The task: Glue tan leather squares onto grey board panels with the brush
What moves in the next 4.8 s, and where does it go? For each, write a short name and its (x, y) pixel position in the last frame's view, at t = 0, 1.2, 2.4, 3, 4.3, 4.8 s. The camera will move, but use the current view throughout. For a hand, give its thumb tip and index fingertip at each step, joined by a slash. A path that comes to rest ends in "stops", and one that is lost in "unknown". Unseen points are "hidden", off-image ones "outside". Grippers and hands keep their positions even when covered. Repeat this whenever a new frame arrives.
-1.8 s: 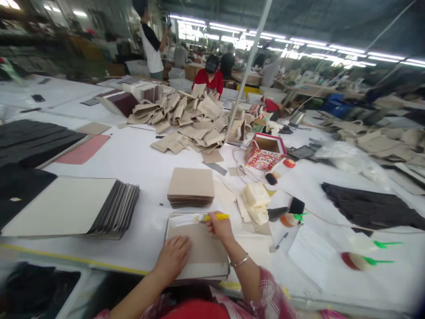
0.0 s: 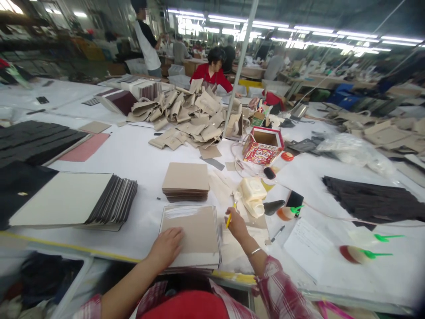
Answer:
yellow-handled glue brush: (230, 215) (216, 222) (212, 208) (219, 203) (237, 210) (182, 157)
grey board panel: (64, 198) (64, 198) (64, 198) (64, 198) (189, 238) (187, 229)
white fabric strip: hidden (186, 225) (187, 211) (186, 210) hidden hidden
left hand: (179, 245)/(184, 236) (168, 222)/(167, 229) (168, 210)/(163, 216) (99, 209)/(78, 199) (171, 255)/(172, 231) (195, 199)/(193, 185)
right hand: (227, 219)/(225, 214) (208, 223)/(212, 221) (206, 207)/(208, 205) (206, 204)/(215, 197) (226, 205)/(231, 199) (178, 153)/(179, 154)

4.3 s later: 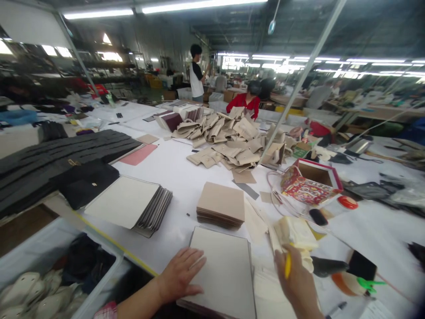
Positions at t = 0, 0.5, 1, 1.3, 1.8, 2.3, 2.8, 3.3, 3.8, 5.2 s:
yellow-handled glue brush: (288, 261) (223, 180) (250, 213) (277, 243) (298, 253) (274, 268) (265, 297) (264, 296) (260, 291) (257, 245)
tan leather square: (222, 200) (222, 200) (222, 200) (224, 203) (224, 193) (222, 238) (219, 262) stops
grey board panel: (219, 273) (218, 261) (218, 261) (218, 261) (218, 261) (218, 261) (218, 261) (218, 261) (218, 261) hidden
left hand: (205, 291)/(208, 261) (231, 229)/(230, 211) (226, 215)/(227, 206) (224, 216)/(224, 209) (225, 208)/(226, 206) (211, 256)/(209, 246) (191, 255)/(188, 264) (190, 255)/(186, 264) (191, 257)/(185, 264) (213, 281)/(221, 269)
right hand: (273, 249)/(278, 243) (221, 176)/(220, 176) (247, 212)/(244, 209) (269, 238)/(265, 230) (288, 240)/(284, 237) (260, 262)/(267, 261) (252, 288)/(258, 288) (250, 286)/(255, 286) (251, 285)/(255, 283) (257, 245)/(254, 241)

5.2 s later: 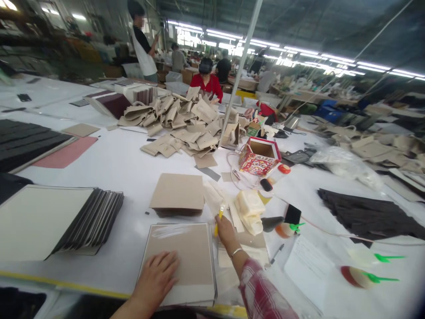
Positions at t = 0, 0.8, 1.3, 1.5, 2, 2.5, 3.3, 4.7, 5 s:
yellow-handled glue brush: (218, 223) (231, 232) (232, 251) (230, 251) (247, 247) (286, 257) (204, 230) (190, 244) (202, 237)
white fabric strip: hidden hidden (207, 271) (188, 269) (205, 263) (251, 254) (169, 233) (170, 228) (170, 228)
left hand: (172, 276)/(180, 261) (168, 288)/(178, 263) (206, 284)/(208, 256) (175, 275)/(176, 272) (185, 248)/(180, 262) (238, 261)/(233, 224) (150, 233)/(147, 241) (162, 248)/(163, 234) (75, 236)/(63, 224)
right hand: (218, 224)/(215, 221) (229, 231)/(227, 227) (219, 251)/(222, 243) (213, 250)/(218, 241) (234, 241)/(240, 240) (272, 252)/(274, 248) (196, 229)/(200, 224) (192, 237)/(189, 230) (195, 238)/(196, 224)

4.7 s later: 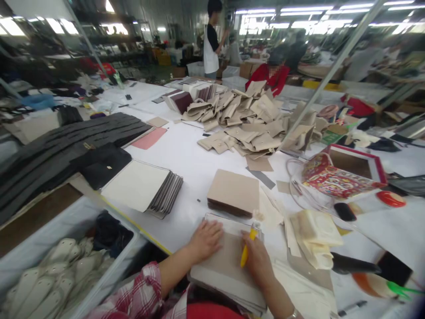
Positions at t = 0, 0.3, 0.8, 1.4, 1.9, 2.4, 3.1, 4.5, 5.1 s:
yellow-handled glue brush: (247, 250) (263, 250) (237, 251) (280, 263) (231, 181) (277, 182) (306, 240) (268, 269) (263, 266)
tan leather square: (234, 191) (234, 191) (234, 191) (234, 191) (234, 191) (234, 191) (239, 178) (230, 253) (229, 252)
grey board panel: (136, 184) (136, 184) (201, 243) (231, 261) (225, 290) stops
left hand: (220, 242)/(222, 229) (164, 206)/(158, 195) (212, 283)/(225, 276) (230, 307)/(233, 284) (252, 230)/(251, 209) (246, 216)/(250, 206) (238, 195)/(239, 194) (201, 244)/(199, 251) (203, 245)/(199, 253)
right hand: (250, 244)/(247, 236) (254, 247)/(256, 233) (230, 251)/(236, 246) (274, 257)/(278, 250) (228, 175)/(227, 180) (268, 182)/(267, 183) (297, 229)/(292, 226) (261, 263)/(262, 264) (268, 270)/(261, 262)

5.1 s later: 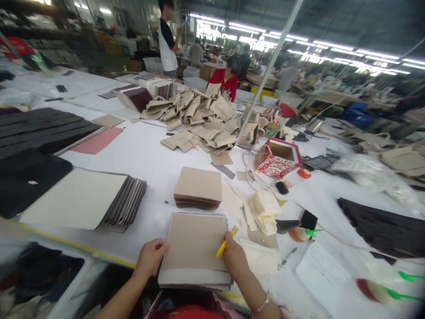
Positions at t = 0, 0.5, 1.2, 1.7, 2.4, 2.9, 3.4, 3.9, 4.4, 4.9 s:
yellow-handled glue brush: (225, 244) (224, 241) (225, 239) (231, 237) (290, 239) (297, 246) (232, 218) (246, 227) (249, 284) (276, 280)
left hand: (170, 242)/(166, 251) (170, 242)/(166, 251) (167, 242)/(165, 249) (172, 244)/(183, 238) (215, 256)/(218, 235) (216, 257)/(217, 233) (203, 267)/(203, 242) (200, 264)/(203, 243) (202, 265)/(205, 244) (208, 265)/(209, 242)
right hand: (229, 246)/(224, 241) (228, 243)/(224, 240) (225, 240)/(222, 236) (228, 237)/(234, 234) (283, 233)/(280, 233) (286, 237)/(286, 240) (211, 213)/(212, 215) (241, 224)/(239, 227) (251, 282)/(243, 272) (270, 274)/(268, 269)

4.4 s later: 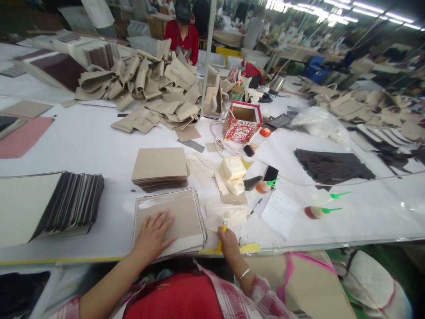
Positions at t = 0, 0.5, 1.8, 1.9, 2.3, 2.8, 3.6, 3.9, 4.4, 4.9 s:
yellow-handled glue brush: (222, 237) (239, 227) (212, 186) (204, 186) (195, 201) (189, 188) (189, 188) (188, 189) (190, 189) (172, 206)
white fabric strip: hidden (221, 215) hidden hidden (171, 225) (161, 197) stops
left hand: (172, 236)/(173, 218) (175, 235)/(175, 215) (149, 155)/(137, 148) (159, 162)/(159, 158) (155, 233)/(159, 230) (137, 202)/(137, 209) (139, 201)/(134, 210) (139, 201)/(135, 210) (140, 202)/(136, 210) (155, 218)/(151, 202)
right hand: (223, 235)/(217, 230) (234, 225)/(233, 221) (199, 188)/(203, 178) (189, 191)/(193, 182) (182, 209)/(187, 199) (182, 191)/(185, 185) (183, 187)/(186, 182) (184, 188)/(185, 182) (185, 190)/(186, 182) (171, 204)/(168, 197)

